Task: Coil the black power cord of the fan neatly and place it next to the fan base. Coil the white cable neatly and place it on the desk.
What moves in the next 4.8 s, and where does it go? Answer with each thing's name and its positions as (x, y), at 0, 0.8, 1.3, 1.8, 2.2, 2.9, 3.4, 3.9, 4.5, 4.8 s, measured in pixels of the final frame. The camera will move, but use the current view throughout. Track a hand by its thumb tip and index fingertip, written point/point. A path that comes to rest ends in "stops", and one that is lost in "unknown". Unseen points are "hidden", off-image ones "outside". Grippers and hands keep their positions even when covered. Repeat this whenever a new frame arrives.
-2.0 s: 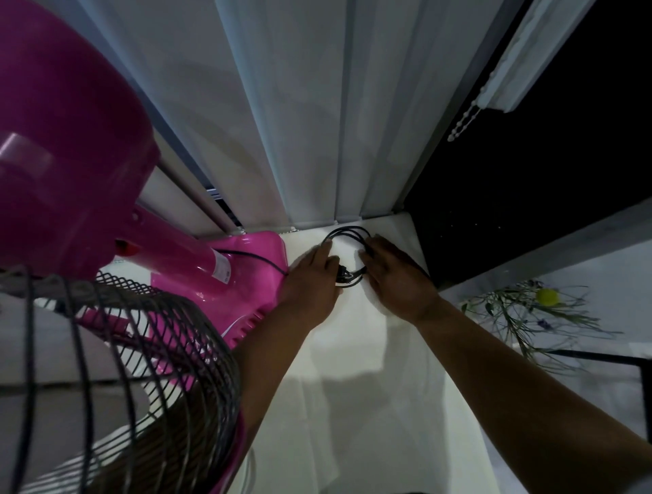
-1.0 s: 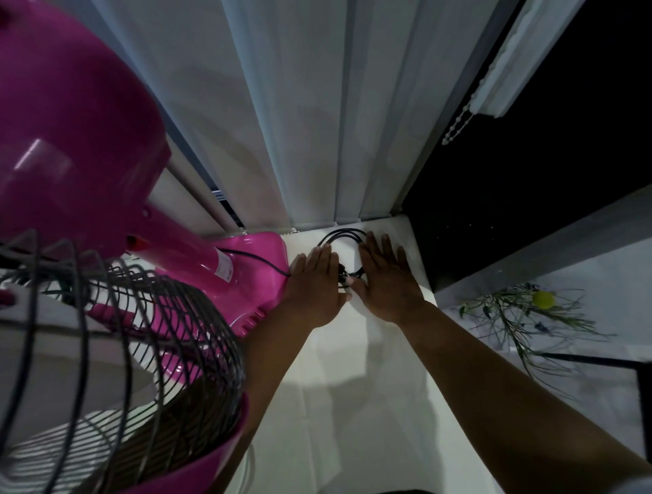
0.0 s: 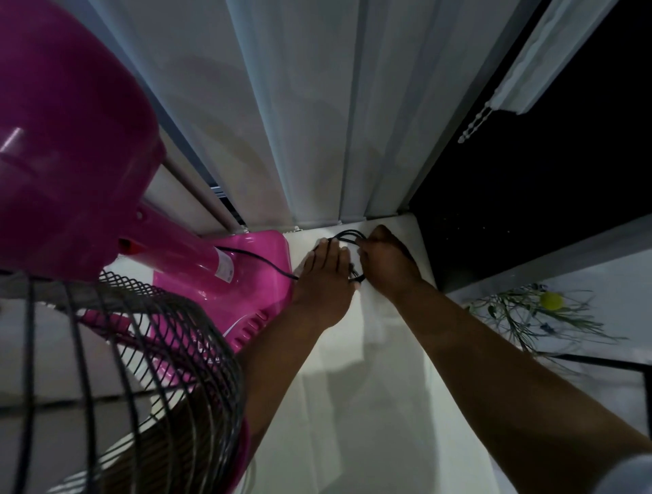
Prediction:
black fan power cord: (350, 255) (347, 260) (339, 265) stops
white cable: (251, 477) (251, 477) (251, 477) (251, 477) outside outside outside outside outside outside
left hand: (355, 279)/(343, 242) (351, 291)/(333, 257) (303, 382)/(278, 337) outside/(135, 470) outside outside outside unknown
right hand: (365, 252)/(360, 243) (366, 275)/(375, 247) (328, 367)/(333, 326) outside/(207, 451) outside outside outside outside outside outside

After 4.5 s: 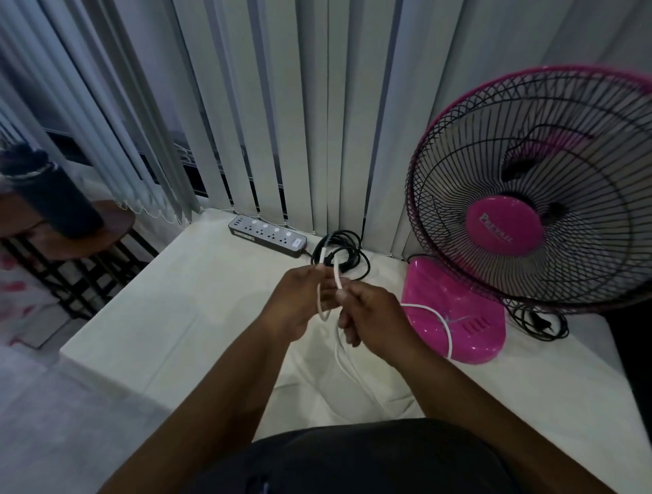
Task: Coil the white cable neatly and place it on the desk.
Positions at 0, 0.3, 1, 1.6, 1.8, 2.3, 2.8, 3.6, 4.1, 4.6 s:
white cable: (344, 341) (343, 334) (337, 323) (332, 323) (336, 318) (340, 323) (323, 294) (327, 289) (322, 283) (299, 268)
left hand: (323, 267)/(341, 277) (321, 259)/(338, 269) (246, 211)/(256, 221) (269, 235)/(283, 237) (286, 243)/(298, 256) (333, 262)/(348, 278) (287, 233)/(291, 247) (309, 243)/(322, 269) (299, 234)/(305, 251) (277, 229)/(281, 244)
right hand: (342, 291)/(333, 305) (331, 300)/(346, 337) (399, 342)/(405, 375) (406, 331)/(401, 339) (406, 306)/(401, 309) (350, 294)/(339, 272) (353, 355)/(363, 385) (363, 295)/(350, 285) (337, 352)/(348, 374) (404, 335)/(415, 361)

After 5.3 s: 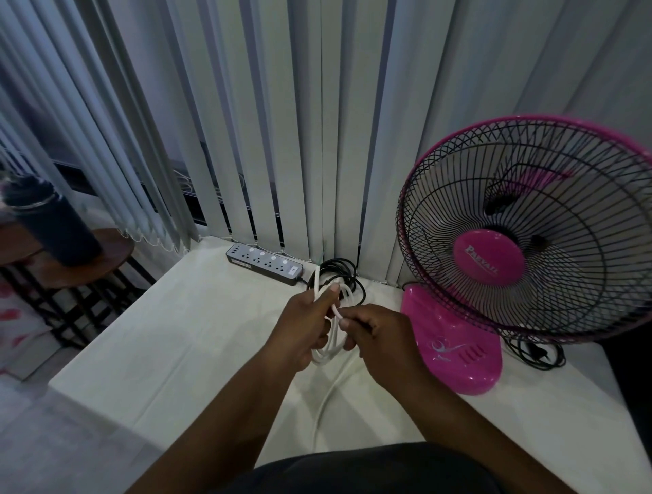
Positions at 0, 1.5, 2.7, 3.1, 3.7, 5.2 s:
white cable: (331, 321) (331, 310) (208, 249) (236, 257) (312, 302) (289, 291)
left hand: (335, 283)/(337, 307) (312, 266)/(315, 295) (169, 203)/(182, 230) (199, 210)/(208, 235) (310, 251)/(310, 280) (274, 240)/(271, 270)
right hand: (342, 319)/(334, 315) (387, 299)/(371, 298) (395, 342)/(383, 355) (435, 344)/(433, 356) (388, 304)/(398, 315) (421, 373)/(418, 384)

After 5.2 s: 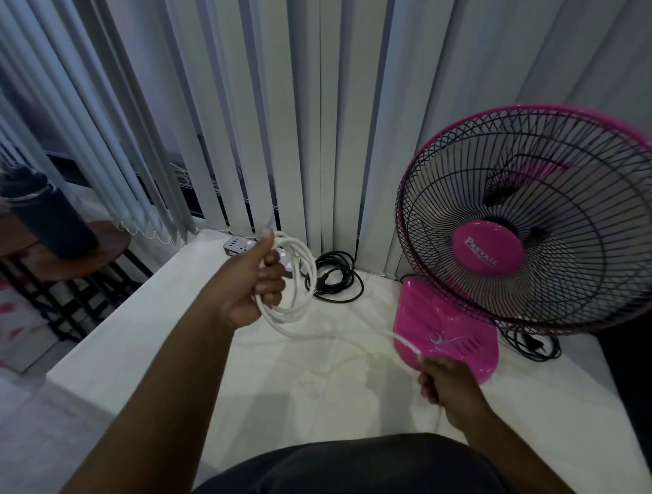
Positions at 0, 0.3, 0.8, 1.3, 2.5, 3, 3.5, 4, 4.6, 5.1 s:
white cable: (288, 282) (323, 308) (339, 308) (328, 288) (326, 274) (351, 323) (352, 357) (351, 361) (363, 347) (367, 327)
left hand: (273, 230)/(270, 260) (320, 257)/(313, 287) (343, 265)/(343, 289) (312, 250)/(313, 279) (310, 253)/(319, 281) (350, 306)/(329, 309) (349, 339)/(351, 333) (348, 344)/(358, 341) (325, 293)/(344, 291) (325, 313)/(342, 287)
right hand: (419, 364)/(416, 374) (411, 296)/(399, 291) (344, 328)/(336, 311) (358, 344)/(356, 329) (381, 322)/(384, 311) (377, 308)/(394, 265) (353, 324)/(345, 301) (361, 330)/(364, 327) (378, 311)/(382, 323) (391, 293)/(385, 297)

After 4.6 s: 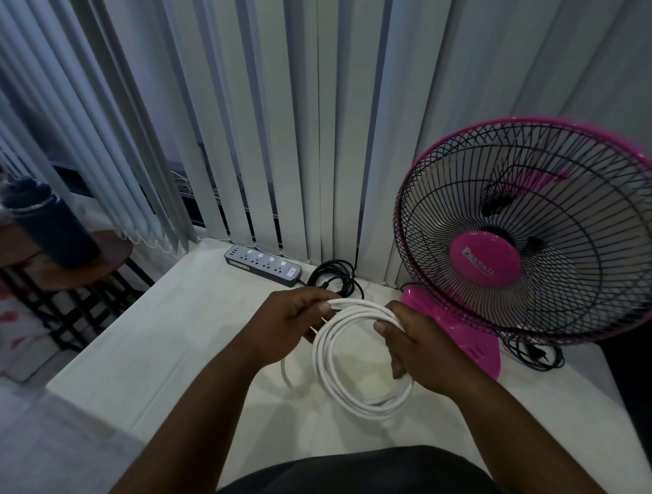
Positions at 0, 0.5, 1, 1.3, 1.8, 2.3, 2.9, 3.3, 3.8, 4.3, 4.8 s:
white cable: (362, 359) (366, 338) (357, 334) (359, 334) (360, 331) (356, 332) (401, 299) (382, 304) (371, 305) (357, 307) (338, 320)
left hand: (324, 303)/(343, 302) (324, 324)/(340, 298) (360, 334)/(342, 320) (350, 328)/(336, 319) (344, 338)/(330, 319) (344, 352)/(336, 339) (321, 324)/(329, 327) (331, 333)/(342, 333) (354, 331)/(356, 323) (330, 332)/(340, 324) (305, 326)/(317, 328)
right hand: (376, 322)/(380, 334) (389, 303)/(383, 308) (381, 311)/(387, 305) (384, 309)/(388, 300) (392, 315)/(393, 307) (383, 322)/(383, 312) (429, 280)/(429, 287) (412, 281)/(405, 287) (403, 290)/(398, 294) (384, 298)/(378, 305) (351, 350)/(360, 320)

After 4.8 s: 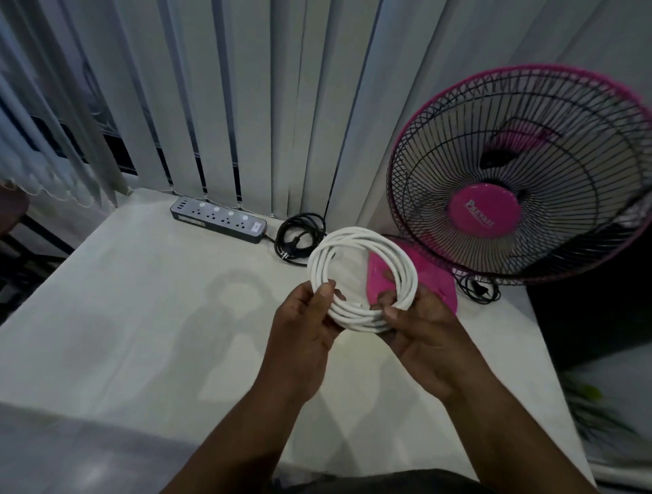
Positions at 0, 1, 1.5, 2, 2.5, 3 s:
white cable: (363, 279) (483, 303) (535, 355) (525, 383) (502, 341) (503, 339)
left hand: (331, 288)/(343, 289) (451, 308)/(466, 297) (526, 366)/(535, 367) (516, 388)/(515, 390) (493, 344)/(476, 340) (493, 344)/(469, 321)
right hand: (381, 308)/(378, 277) (497, 313)/(491, 287) (550, 374)/(547, 371) (539, 396)/(539, 394) (512, 354)/(517, 358) (519, 358)/(529, 345)

